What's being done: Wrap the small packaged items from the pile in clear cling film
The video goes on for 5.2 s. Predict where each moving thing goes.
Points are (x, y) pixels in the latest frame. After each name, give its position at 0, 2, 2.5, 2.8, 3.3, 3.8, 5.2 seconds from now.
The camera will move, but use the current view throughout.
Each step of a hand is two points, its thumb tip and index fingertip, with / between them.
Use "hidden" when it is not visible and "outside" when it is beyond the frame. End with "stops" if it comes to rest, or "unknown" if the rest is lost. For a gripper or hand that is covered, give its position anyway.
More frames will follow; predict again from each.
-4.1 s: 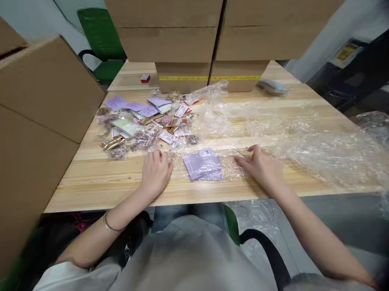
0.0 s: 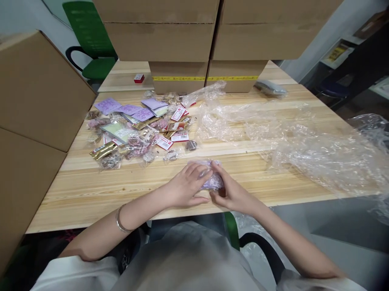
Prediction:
purple paper packets: (211, 177) (261, 80) stops
clear cling film sheet: (211, 176) (262, 79) stops
clear cling film sheet: (213, 121) (213, 121) (212, 121) (227, 99) (190, 175) (202, 178) (210, 180)
left hand: (210, 201)/(215, 173) (181, 149)/(184, 150) (190, 150)/(191, 150) (188, 150)/(193, 152) (160, 139)/(197, 144) (176, 150)/(194, 165) (151, 125)/(155, 121)
right hand: (212, 192)/(212, 163) (261, 74)/(263, 74) (217, 129)/(212, 117) (242, 98)/(230, 99) (207, 217)/(195, 207) unknown

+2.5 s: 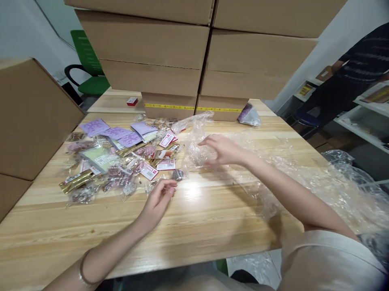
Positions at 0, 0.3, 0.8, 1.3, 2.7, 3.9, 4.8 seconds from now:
clear cling film sheet: (201, 150) (212, 136) (172, 216) (186, 219) (196, 220) (196, 220) (193, 227)
gold and red sachets: hidden hidden hidden hidden hidden (207, 207) (190, 211)
left hand: (174, 187)/(177, 184) (171, 189)/(178, 189) (138, 183)/(181, 183) (157, 192)/(177, 205) (135, 156)/(140, 151) (212, 221)/(207, 193) (150, 227)/(161, 225)
right hand: (205, 161)/(199, 148) (225, 142)/(214, 139) (185, 287)/(172, 268) unknown

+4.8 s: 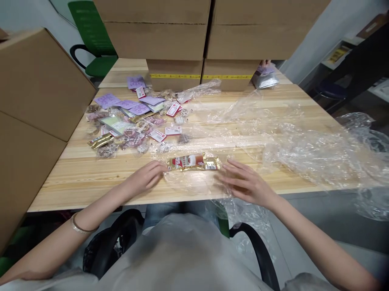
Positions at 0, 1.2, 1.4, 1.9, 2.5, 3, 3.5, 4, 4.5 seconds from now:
clear cling film sheet: (196, 174) (194, 161) (198, 158) (194, 171) (194, 169) (195, 167) (197, 165) (186, 166) (178, 165)
gold and red sachets: (193, 163) (194, 162) (197, 161) (193, 173) (195, 170) (196, 168) (203, 166) (192, 166) (179, 166)
left hand: (161, 172)/(169, 172) (176, 172)/(190, 159) (174, 167)/(185, 162) (171, 165)/(170, 168) (171, 177)/(180, 170) (177, 169)/(187, 159) (203, 174)/(204, 158) (197, 170)/(201, 154) (159, 169)/(159, 182)
right hand: (230, 186)/(220, 179) (212, 175)/(201, 158) (218, 165)/(209, 162) (219, 160)/(226, 167) (224, 173)/(212, 168) (217, 168)/(216, 144) (217, 159)/(222, 155) (194, 186)/(192, 160) (198, 172)/(192, 162)

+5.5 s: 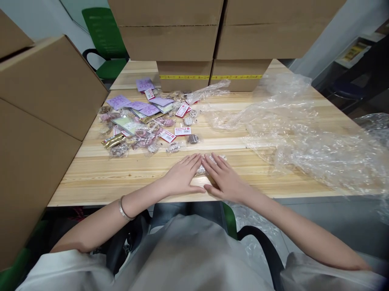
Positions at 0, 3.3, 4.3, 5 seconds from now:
clear cling film sheet: (202, 167) (263, 86) (293, 81) (264, 81)
gold and red sachets: (202, 168) (263, 87) (292, 79) (264, 81)
clear cling film sheet: (261, 109) hidden (228, 130) (228, 130)
left hand: (206, 192)/(204, 159) (194, 150)/(199, 150) stops

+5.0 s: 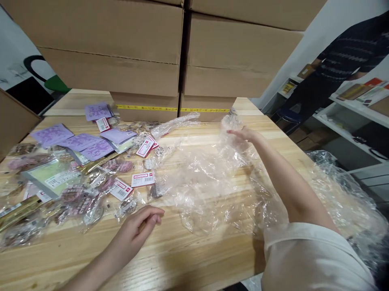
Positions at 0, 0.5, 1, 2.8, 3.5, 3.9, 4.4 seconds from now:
clear cling film sheet: (204, 178) (204, 178) (194, 178) (165, 218) (183, 207) (184, 205) (182, 227)
small red and white boxes: (143, 179) (143, 179) (143, 179) (143, 179) (142, 176) (149, 146) (127, 140)
left hand: (157, 216)/(164, 216) (157, 223)/(165, 220) (152, 230)/(159, 212) (144, 229)/(149, 201) (144, 186)/(139, 182) (151, 154)/(147, 153) (131, 154)/(121, 149)
right hand: (226, 135)/(235, 132) (248, 130)/(268, 114) (217, 194)/(210, 175) (180, 176)/(181, 172) (202, 165)/(204, 145) (200, 163)/(197, 154) (192, 167)/(186, 160)

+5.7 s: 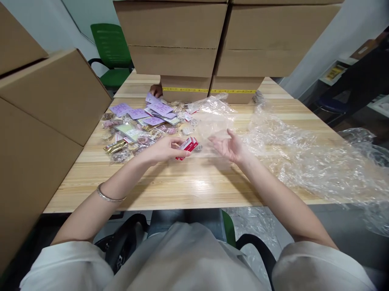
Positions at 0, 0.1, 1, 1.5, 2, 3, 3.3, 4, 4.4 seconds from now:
clear cling film sheet: (213, 141) (211, 144) (209, 160) (209, 160) (209, 160) (212, 158) (213, 159) (210, 160) (212, 156)
small red and white boxes: (188, 147) (189, 150) (205, 169) (203, 170) (203, 172) (204, 171) (206, 169) (203, 177) (205, 175)
left hand: (193, 155)/(192, 150) (192, 159)/(192, 154) (206, 175)/(211, 166) (190, 183)/(193, 162) (187, 190)/(193, 170) (201, 165)/(199, 169) (200, 162)/(207, 160) (204, 183)/(204, 172) (200, 179)/(202, 173)
right hand: (223, 126)/(213, 136) (223, 129)/(210, 141) (212, 178)/(213, 161) (207, 177)/(202, 165) (216, 202)/(210, 188) (211, 164)/(212, 170) (211, 163)/(215, 168) (202, 185)/(205, 172) (205, 177)/(205, 173)

